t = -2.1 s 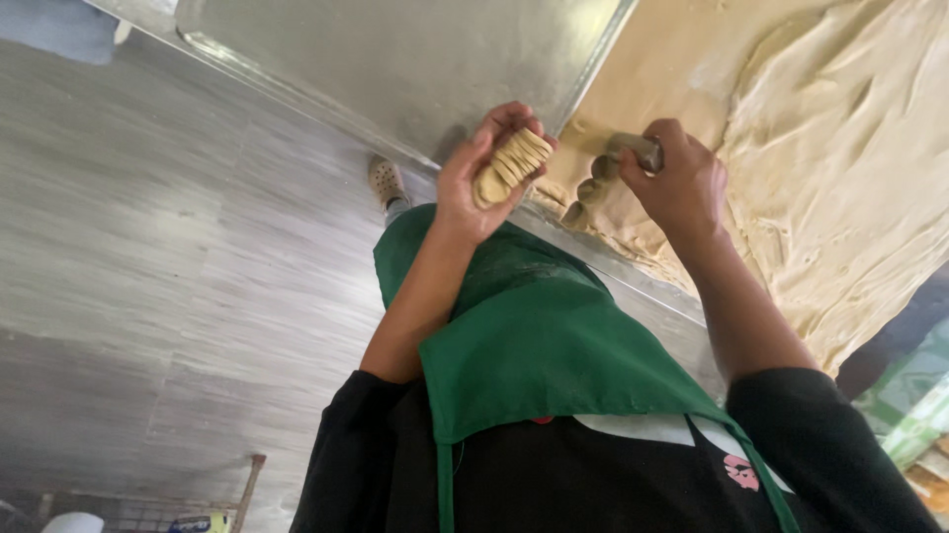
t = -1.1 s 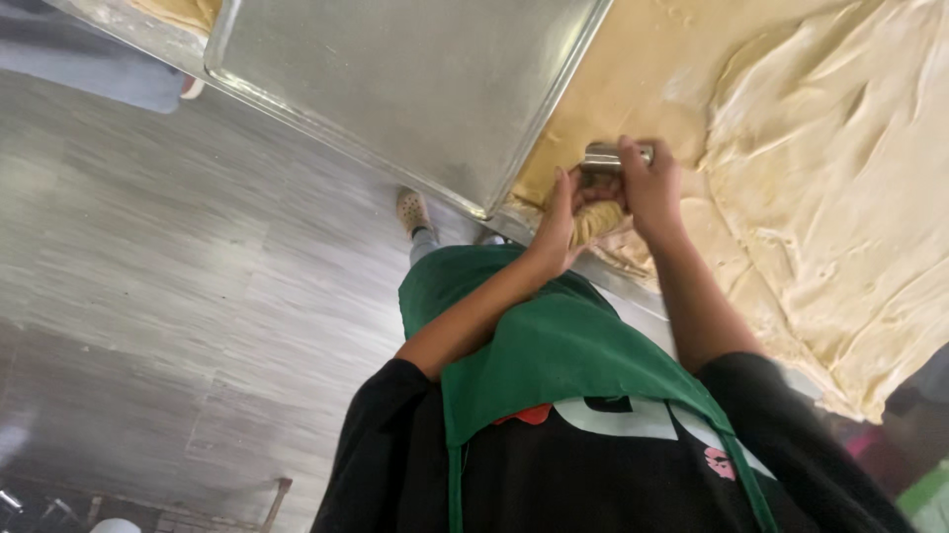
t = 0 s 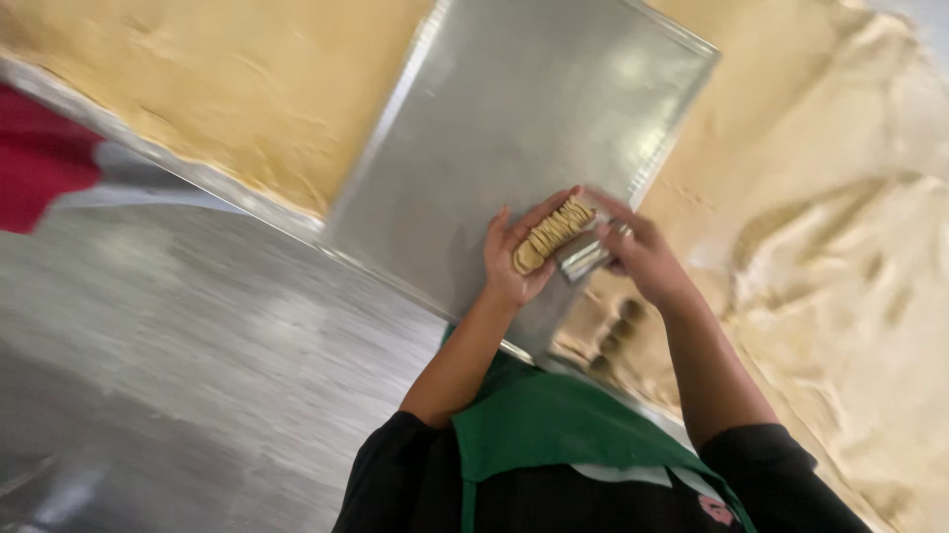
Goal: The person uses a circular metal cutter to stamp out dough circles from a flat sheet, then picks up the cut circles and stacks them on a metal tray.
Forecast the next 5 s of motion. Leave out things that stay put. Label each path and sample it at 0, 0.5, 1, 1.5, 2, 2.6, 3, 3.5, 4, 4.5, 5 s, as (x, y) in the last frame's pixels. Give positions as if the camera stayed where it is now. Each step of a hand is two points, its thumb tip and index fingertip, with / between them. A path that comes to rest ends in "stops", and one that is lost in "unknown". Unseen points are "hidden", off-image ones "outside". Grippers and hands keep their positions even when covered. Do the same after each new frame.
cylindrical metal dough cutter: (587, 255) (711, 267) (764, 296) (643, 264) (643, 268) (632, 270) (684, 269) (741, 254) (692, 253) (746, 247) (648, 257)
stack of dough circles: hidden hidden hidden hidden hidden hidden hidden (607, 255) (573, 244) (586, 262) (575, 273)
left hand: (503, 205)/(565, 191) outside (521, 160)/(515, 120) (539, 271)/(540, 247) (541, 281)/(545, 258) (611, 278)/(633, 285) (627, 274)/(650, 273) (600, 244)/(617, 236) (564, 236)/(584, 221) (587, 240)/(608, 240) (562, 241)/(598, 237)
right hand: (596, 230)/(588, 191) (743, 252)/(727, 229) (801, 289)/(754, 277) (631, 271)/(647, 255) (634, 269)/(652, 258) (630, 272)/(637, 248) (711, 239)/(695, 251) (759, 242)/(754, 242) (701, 244)/(707, 235) (734, 248)/(755, 230) (640, 263)/(657, 245)

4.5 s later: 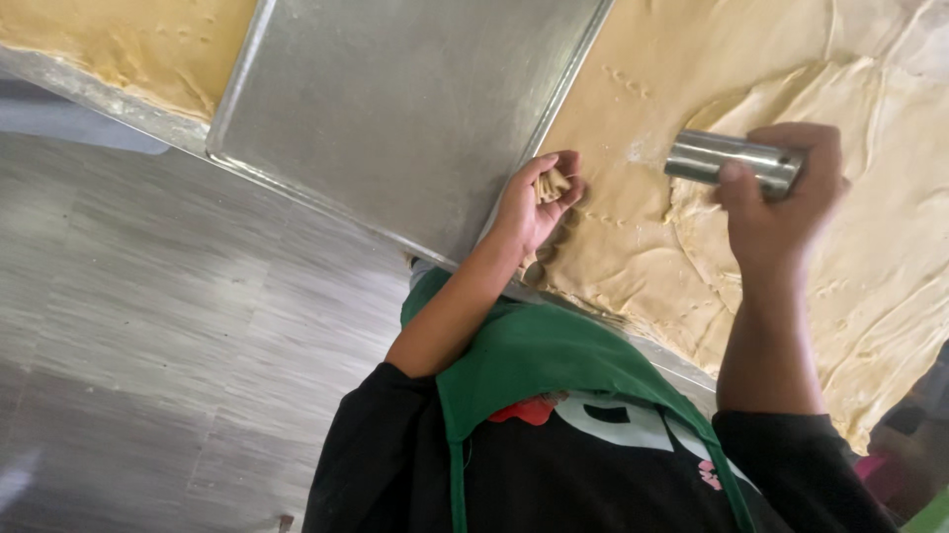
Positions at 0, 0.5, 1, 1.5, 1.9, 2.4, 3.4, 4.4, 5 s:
cylindrical metal dough cutter: (730, 163) (618, 178) (622, 165) (622, 170) (668, 163) (640, 163) (619, 148) (717, 157) (642, 143)
stack of dough circles: (550, 185) (538, 199) (599, 246) (597, 218) (596, 192) (559, 180) (605, 215) (579, 160) (505, 155)
left hand: (552, 160)/(576, 159) (524, 161)/(564, 156) (604, 203)/(616, 195) (604, 185)/(618, 176) (583, 163)/(610, 153) (556, 168)/(571, 153) (574, 168)/(611, 174) (552, 132)/(605, 113) (466, 120)/(522, 104)
right hand: (715, 165)/(742, 143) (609, 186)/(629, 164) (603, 171)/(630, 144) (666, 134)/(654, 150) (664, 157)/(700, 143) (630, 168)/(653, 150) (614, 142)/(633, 135) (778, 123)/(720, 131) (629, 142)/(654, 128)

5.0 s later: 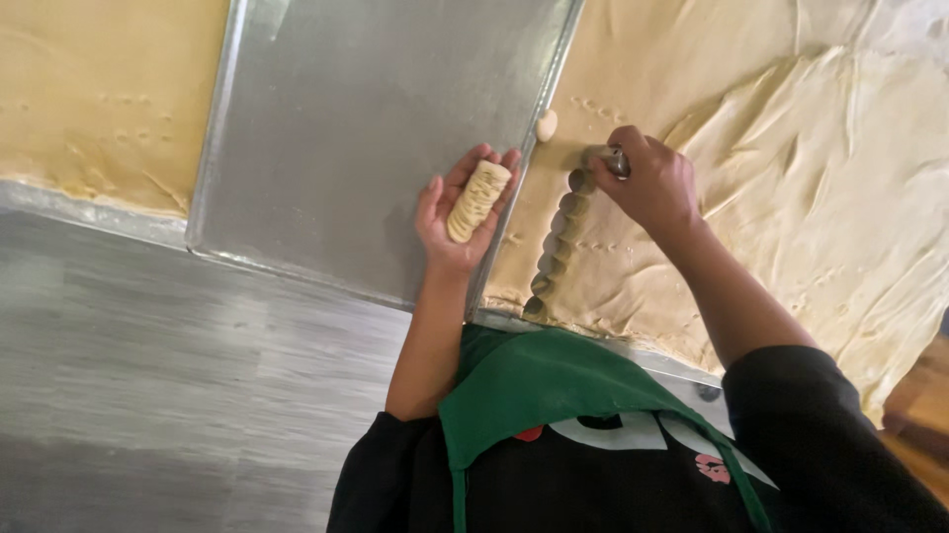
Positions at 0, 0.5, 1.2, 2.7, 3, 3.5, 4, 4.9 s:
cylindrical metal dough cutter: (608, 160) (618, 151) (631, 157) (739, 194) (751, 180) (603, 138) (601, 131) (684, 132)
stack of dough circles: (477, 201) (532, 224) (620, 228) outside outside stops
left hand: (434, 178)/(483, 152) (545, 206)/(561, 178) (602, 187)/(615, 164) outside (523, 96)/(527, 72) (529, 146)/(544, 125) (564, 187)/(549, 193) (585, 142)/(618, 139)
right hand: (595, 160)/(616, 144) (604, 131)/(624, 131) (663, 123)/(639, 151) (794, 179)/(752, 164) (815, 169)/(749, 179) (594, 143)/(613, 121) (592, 117)/(611, 114) (676, 121)/(689, 123)

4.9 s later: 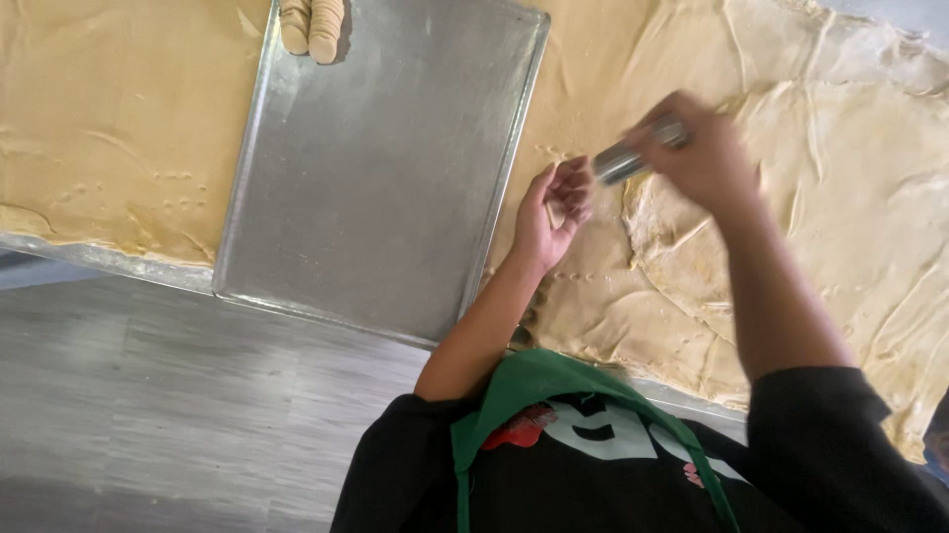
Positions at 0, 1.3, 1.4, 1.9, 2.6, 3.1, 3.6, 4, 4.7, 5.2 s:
cylindrical metal dough cutter: (636, 151) (577, 149) (571, 162) (633, 134) (623, 144) (583, 128) (603, 128) (589, 137) (562, 123) (679, 100)
stack of dough circles: (558, 212) (572, 219) (571, 221) (555, 206) (527, 179) (502, 188) (514, 204) (531, 215) (571, 192) (563, 169)
left hand: (556, 167)/(584, 162) (568, 190)/(579, 189) (562, 187)/(576, 192) (591, 168)/(600, 152) (516, 159)/(534, 139) (483, 165)/(514, 150) (495, 172)/(523, 163) (522, 181)/(541, 163) (516, 152)/(560, 146) (551, 126)/(594, 117)
right hand: (627, 142)/(640, 144) (567, 155)/(580, 130) (566, 168)/(572, 141) (655, 97)/(642, 131) (633, 128)/(641, 121) (574, 130)/(593, 113) (596, 128)/(613, 113) (579, 136)/(598, 122) (551, 130)/(568, 114) (677, 77)/(680, 78)

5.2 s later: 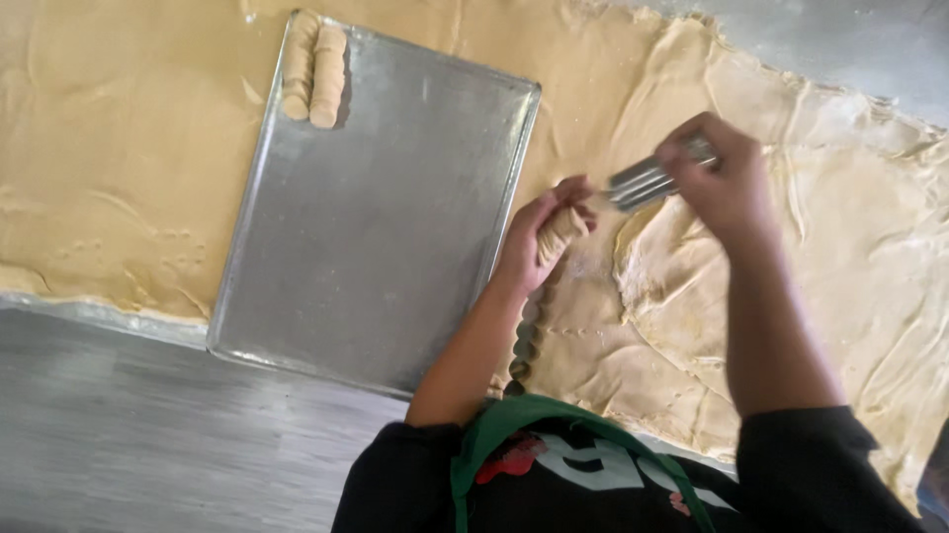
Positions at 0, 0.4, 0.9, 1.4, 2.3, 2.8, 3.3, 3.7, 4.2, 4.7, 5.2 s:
cylindrical metal dough cutter: (660, 173) (675, 172) (575, 199) (653, 215) (580, 182) (580, 182) (578, 181) (654, 156) (575, 218) (593, 237) (567, 223)
stack of dough circles: (560, 232) (533, 241) (505, 240) (503, 237) (490, 234) (535, 234) (575, 235) (549, 235) (518, 218) (323, 81) (365, 99)
left hand: (548, 195)/(586, 187) (501, 212)/(544, 201) (495, 224)/(511, 206) (486, 218)/(514, 195) (467, 225)/(513, 204) (517, 211)/(554, 211) (532, 203)/(569, 194) (509, 186)/(577, 185) (469, 186)/(538, 169) (381, 103)/(354, 65) (492, 196)/(515, 197)
right hand: (656, 155)/(660, 155) (712, 147)/(680, 160) (569, 215)/(565, 194) (648, 180)/(658, 156) (568, 182)/(585, 170) (565, 164)/(583, 166) (576, 172)/(584, 179) (647, 142)/(647, 140) (597, 173)/(572, 168) (621, 214)/(594, 205) (572, 225)/(580, 201)

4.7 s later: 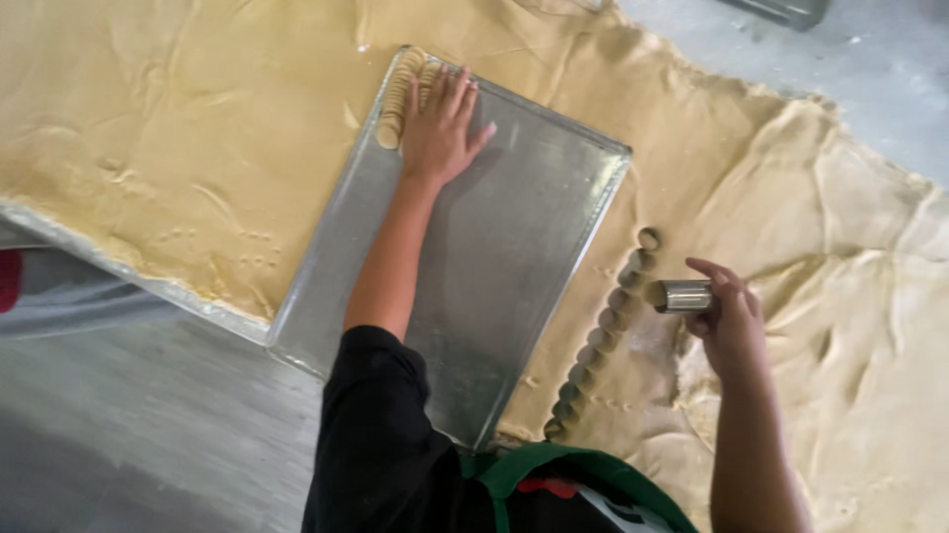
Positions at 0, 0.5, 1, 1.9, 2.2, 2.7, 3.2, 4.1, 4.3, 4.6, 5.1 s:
cylindrical metal dough cutter: (684, 296) (662, 280) (778, 321) (706, 221) (693, 226) (674, 242) (766, 222) (711, 211) (704, 206) (699, 197) (717, 205)
stack of dough circles: (451, 101) (488, 126) stops
stack of dough circles: hidden (609, 263) (604, 263) (596, 264) (584, 274) (657, 313) (663, 271) (622, 259) (636, 271) (674, 277) hidden
left hand: (494, 122)/(476, 81) (582, 229)/(605, 235) (660, 250)/(669, 237) (592, 245)/(599, 243) (583, 240)/(597, 249) (664, 273)/(674, 269) (677, 234)/(704, 232) (616, 227)/(645, 224) (633, 231)/(665, 230) (670, 228)/(689, 243) (683, 215)/(700, 209)
right hand: (722, 280)/(692, 263) (666, 283)/(682, 261) (811, 309)/(800, 310) (694, 220)/(721, 207) (681, 223)/(705, 216) (664, 246)/(681, 225) (792, 196)/(778, 211) (696, 206)/(723, 196) (695, 197)/(718, 198) (681, 203)/(706, 178) (751, 179)/(730, 206)

